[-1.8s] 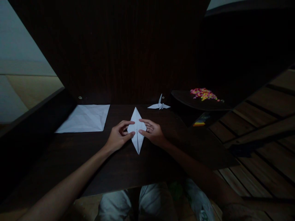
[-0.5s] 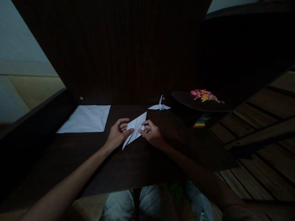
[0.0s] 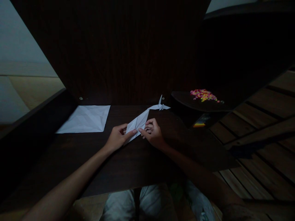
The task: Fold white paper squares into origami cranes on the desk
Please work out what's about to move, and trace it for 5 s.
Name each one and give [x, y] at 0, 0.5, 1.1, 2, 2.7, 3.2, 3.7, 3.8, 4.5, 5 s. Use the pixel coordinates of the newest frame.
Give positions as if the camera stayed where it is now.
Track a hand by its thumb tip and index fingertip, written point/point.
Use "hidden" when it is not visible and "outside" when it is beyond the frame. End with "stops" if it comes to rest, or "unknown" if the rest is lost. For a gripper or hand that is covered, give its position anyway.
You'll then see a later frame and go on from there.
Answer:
white partly folded origami paper: [137, 126] [136, 127] [135, 135] [136, 134] [137, 141] stops
left hand: [137, 132]/[136, 130] [130, 133]/[134, 128] [128, 139]/[136, 137] [133, 138]/[137, 138] [138, 144]/[141, 142] [141, 145]/[143, 141] stops
right hand: [139, 130]/[146, 126] [138, 135]/[145, 141] [137, 143]/[137, 140] [138, 137]/[138, 137] [143, 133]/[139, 134] [144, 132]/[140, 131] [144, 129]/[140, 130] [143, 130]/[141, 132] stops

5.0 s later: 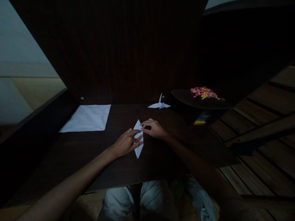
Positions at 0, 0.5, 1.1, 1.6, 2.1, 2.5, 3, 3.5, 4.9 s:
left hand: [142, 144]/[143, 139] [142, 144]/[144, 137] [143, 144]/[143, 137] [139, 139]/[143, 136] [140, 141]/[143, 138] [137, 135]/[139, 132] [137, 137]/[137, 139] [135, 138]/[137, 139] [135, 140]/[138, 142]
right hand: [142, 130]/[142, 131] [144, 129]/[141, 128] [144, 134]/[140, 131] [141, 136]/[141, 132] [144, 132]/[144, 132] [142, 134]/[140, 136] [145, 135]/[144, 137] [147, 140]/[144, 140] [147, 139]/[139, 135]

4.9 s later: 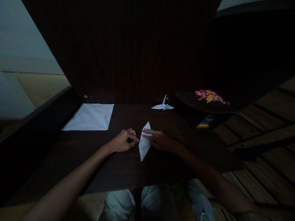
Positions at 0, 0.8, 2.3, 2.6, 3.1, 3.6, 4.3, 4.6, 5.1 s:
left hand: [138, 141]/[141, 143] [141, 142]/[142, 127] [139, 140]/[144, 130] stops
right hand: [150, 141]/[141, 137] [149, 143]/[140, 138] [148, 145]/[140, 138] [148, 145]/[139, 138] [148, 147]/[139, 143] [150, 147]/[139, 146] stops

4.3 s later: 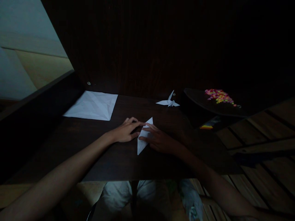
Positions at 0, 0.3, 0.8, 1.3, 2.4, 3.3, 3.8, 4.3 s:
left hand: [139, 133]/[146, 125] [140, 133]/[146, 125] [140, 134]/[146, 125] [140, 135]/[145, 125] [141, 135]/[145, 126] [138, 130]/[146, 125] [142, 135]/[145, 123] [142, 136]/[143, 130]
right hand: [150, 143]/[140, 140] [150, 143]/[140, 140] [149, 144]/[140, 140] [150, 143]/[139, 140] [150, 143]/[139, 140] [151, 143]/[139, 135] [149, 142]/[139, 133] [148, 130]/[144, 126]

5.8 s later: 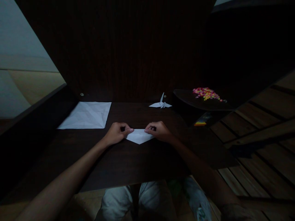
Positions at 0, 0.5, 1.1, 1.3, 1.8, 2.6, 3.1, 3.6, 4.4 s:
white partly folded origami paper: [140, 135] [140, 137] [139, 142] [140, 140] [140, 142] [140, 145] [140, 142] [137, 127] [142, 125]
left hand: [133, 130]/[131, 133] [134, 132]/[134, 134] [138, 138]/[137, 140] [139, 138]/[138, 139] [139, 138]/[138, 141] [140, 139]/[138, 145] [139, 137]/[137, 142] [133, 125]/[132, 127] [139, 129]/[135, 127]
right hand: [145, 131]/[145, 132] [145, 131]/[145, 133] [144, 136]/[145, 137] [145, 135]/[146, 136] [144, 135]/[145, 137] [140, 138]/[142, 141] [142, 136]/[143, 138] [144, 136]/[142, 124] [146, 126]/[149, 111]

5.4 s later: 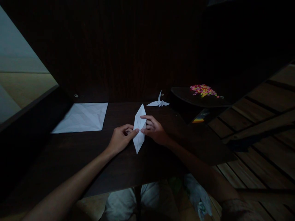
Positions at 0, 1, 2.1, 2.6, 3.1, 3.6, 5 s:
left hand: [139, 131]/[136, 132] [137, 128]/[134, 137] [137, 129]/[137, 127] [135, 129]/[136, 123] [136, 129]/[138, 124] [138, 138]/[145, 134] [132, 128]/[134, 125]
right hand: [142, 131]/[141, 119] [142, 129]/[142, 123] [142, 127]/[143, 126] [144, 130]/[139, 130] [143, 131]/[137, 127] [143, 129]/[140, 128] [144, 128]/[143, 124]

